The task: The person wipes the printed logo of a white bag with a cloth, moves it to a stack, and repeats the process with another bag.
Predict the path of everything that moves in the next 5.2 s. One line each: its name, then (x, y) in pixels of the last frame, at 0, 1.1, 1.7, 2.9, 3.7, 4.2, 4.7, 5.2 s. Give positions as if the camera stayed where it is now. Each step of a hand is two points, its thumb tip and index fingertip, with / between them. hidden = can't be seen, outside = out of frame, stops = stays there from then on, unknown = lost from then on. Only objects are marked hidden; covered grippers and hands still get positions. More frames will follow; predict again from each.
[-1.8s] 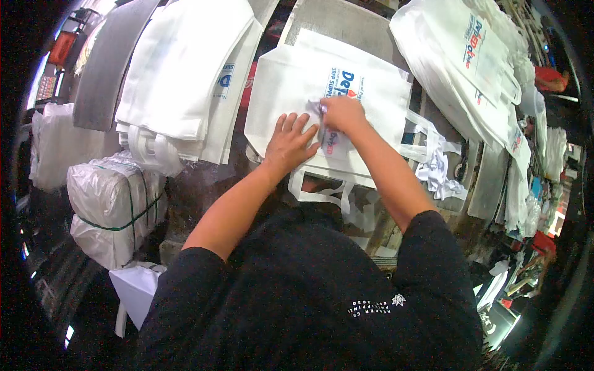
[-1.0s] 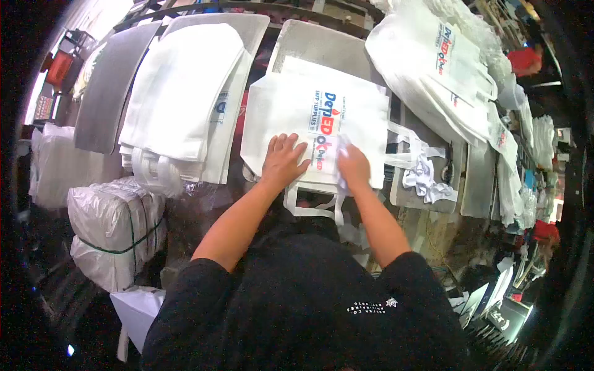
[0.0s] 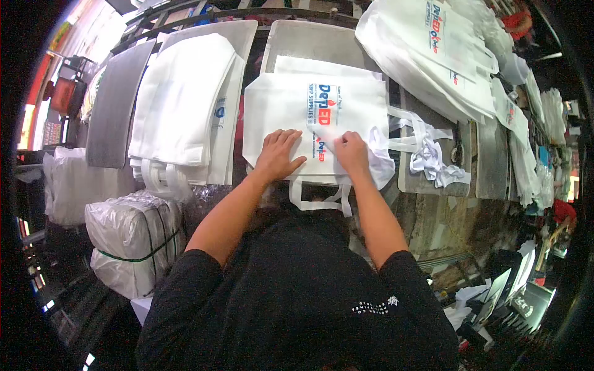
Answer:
white tote bag with printed logo: (316, 122) (319, 120) (415, 199) (439, 347) hidden hidden hidden hidden
white tote bag with printed logo: (181, 97) (181, 97) (181, 97) (181, 97) (175, 98) (188, 47) (326, 81) (330, 109)
white wiping cloth: (379, 156) (383, 146) (395, 224) outside (437, 211) (393, 171) (439, 184) (426, 160)
left hand: (302, 157)/(300, 130) (270, 176)/(278, 152) (349, 210)/(370, 217) (466, 321)/(485, 318) (206, 142)/(193, 134) (131, 48)/(153, 54) (338, 154)/(342, 155) (315, 148)/(308, 127)
right hand: (336, 140)/(340, 140) (369, 156)/(382, 143) (429, 206)/(405, 189) (432, 361)/(430, 360) (458, 202)/(449, 194) (414, 151)/(405, 146) (462, 166)/(451, 160) (444, 146)/(434, 136)

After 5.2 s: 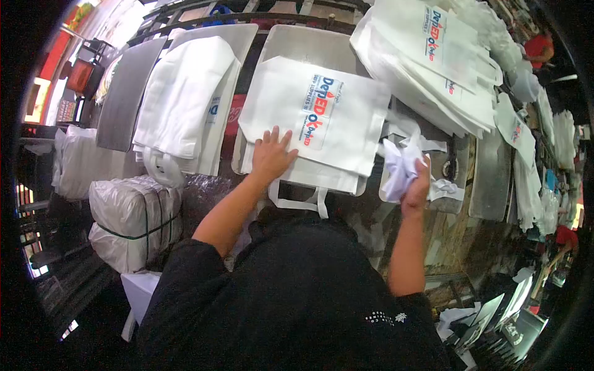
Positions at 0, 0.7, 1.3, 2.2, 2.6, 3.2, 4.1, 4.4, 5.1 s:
white tote bag with printed logo: (316, 113) (302, 116) (298, 122) (299, 124) (298, 122) hidden hidden hidden hidden
white wiping cloth: (399, 169) (305, 142) (346, 149) (310, 175) (320, 166) (328, 155) (343, 148) (344, 148) (358, 141)
translucent transfer film: hidden hidden hidden (306, 126) (308, 125) (310, 126) (320, 124) (321, 122) (337, 112)
left hand: (293, 149)/(288, 129) (290, 153)/(290, 134) (283, 158)/(289, 138) (288, 163)/(280, 125) (287, 163)/(280, 125) unknown
right hand: (419, 155)/(412, 144) (305, 146)/(304, 140) (347, 143)/(345, 137) (302, 152)/(307, 152) (314, 138)/(319, 138) (320, 133)/(325, 132) (339, 122)/(345, 121) (339, 123)/(345, 122) (358, 114)/(363, 116)

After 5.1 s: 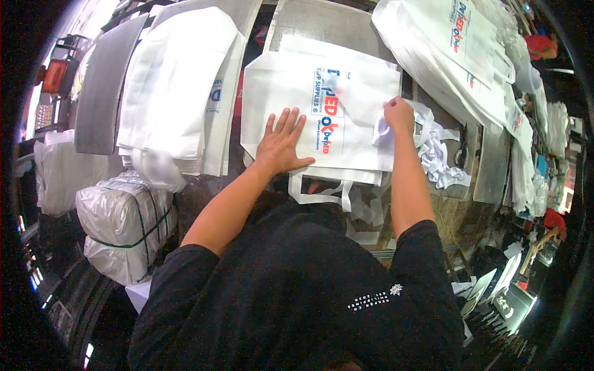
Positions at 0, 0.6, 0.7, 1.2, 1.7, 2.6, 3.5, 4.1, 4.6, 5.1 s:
white tote bag with printed logo: hidden hidden (322, 110) (323, 111) (348, 127) (451, 9) (435, 25) (453, 54) stops
white tote bag with printed logo: (175, 81) (175, 81) (175, 81) (175, 81) (175, 81) (175, 81) (168, 84) (181, 55) (345, 76) (332, 106)
white wiping cloth: (382, 130) (397, 132) (397, 133) (432, 244) (374, 224) (446, 62) (454, 72) (467, 127) (415, 181) (415, 155)
translucent transfer film: (360, 97) (375, 99) (381, 100) (457, 204) hidden hidden hidden hidden hidden hidden
right hand: (384, 102)/(387, 104) (404, 101)/(407, 102) (407, 102)/(409, 103) (447, 237)/(447, 238) (393, 191)/(379, 195) (475, 56)/(473, 57) (476, 67)/(471, 68) (491, 105)/(487, 103) (442, 159)/(439, 151) (429, 142)/(433, 136)

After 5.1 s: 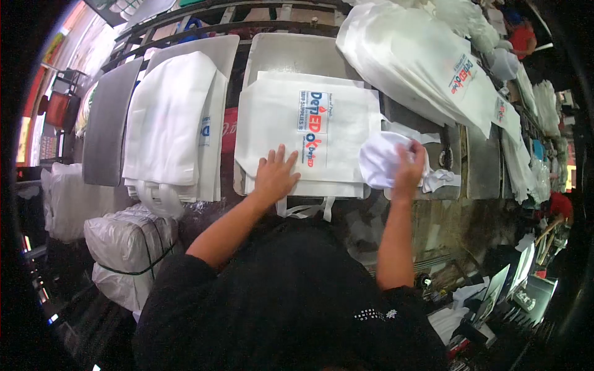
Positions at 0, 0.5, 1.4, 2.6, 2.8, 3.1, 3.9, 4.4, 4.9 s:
white wiping cloth: (383, 160) (317, 151) (365, 163) (323, 167) (324, 167) (329, 165) (354, 171) (324, 165) (329, 157)
left hand: (297, 171)/(295, 148) (291, 175)/(286, 147) (294, 178)/(296, 151) (293, 176)/(288, 142) (292, 176)/(288, 142) (293, 176)/(289, 145) (296, 174)/(299, 140) (292, 176)/(293, 134) (292, 158)/(294, 134)
right hand: (394, 145)/(399, 139) (300, 157)/(298, 153) (334, 156)/(335, 150) (323, 143)/(328, 145) (326, 142)/(331, 143) (326, 139)/(331, 140) (316, 169)/(318, 163) (321, 137)/(325, 137) (322, 136)/(325, 135)

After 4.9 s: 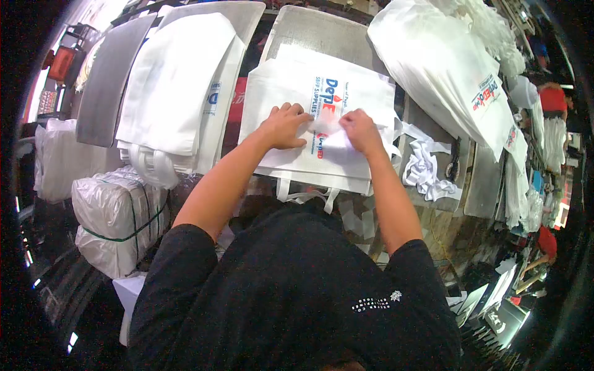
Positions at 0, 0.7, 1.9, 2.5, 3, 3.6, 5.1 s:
white wiping cloth: (342, 148) (350, 147) (345, 173) (354, 125) (352, 122) (354, 134) (357, 165)
left hand: (303, 143)/(310, 117) (300, 139)/(314, 118) (303, 137)/(308, 120) (309, 135)/(306, 110) (308, 135)/(302, 110) (309, 135)/(306, 106) (299, 134)/(309, 103)
right hand: (339, 125)/(341, 124) (347, 119)/(348, 117) (335, 154)/(337, 145) (317, 116)/(318, 111) (314, 113)/(316, 110) (317, 116)/(322, 112) (345, 124)/(348, 125)

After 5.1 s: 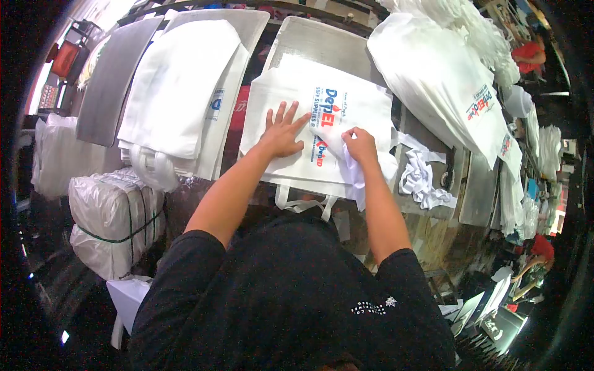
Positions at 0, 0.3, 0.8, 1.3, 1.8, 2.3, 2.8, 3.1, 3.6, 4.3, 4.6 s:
white wiping cloth: (355, 173) (343, 175) (331, 154) (330, 157) (327, 157) (331, 164) (326, 171) (367, 187) (359, 188) (344, 183) (343, 183)
right hand: (343, 133)/(347, 134) (326, 149)/(329, 147) (314, 123)/(310, 117) (315, 124)/(314, 121) (316, 122)/(314, 120) (317, 129)/(320, 125) (316, 133)/(320, 128) (338, 167)/(339, 156) (332, 153)/(335, 153) (340, 141)/(345, 142) (343, 141)/(346, 141)

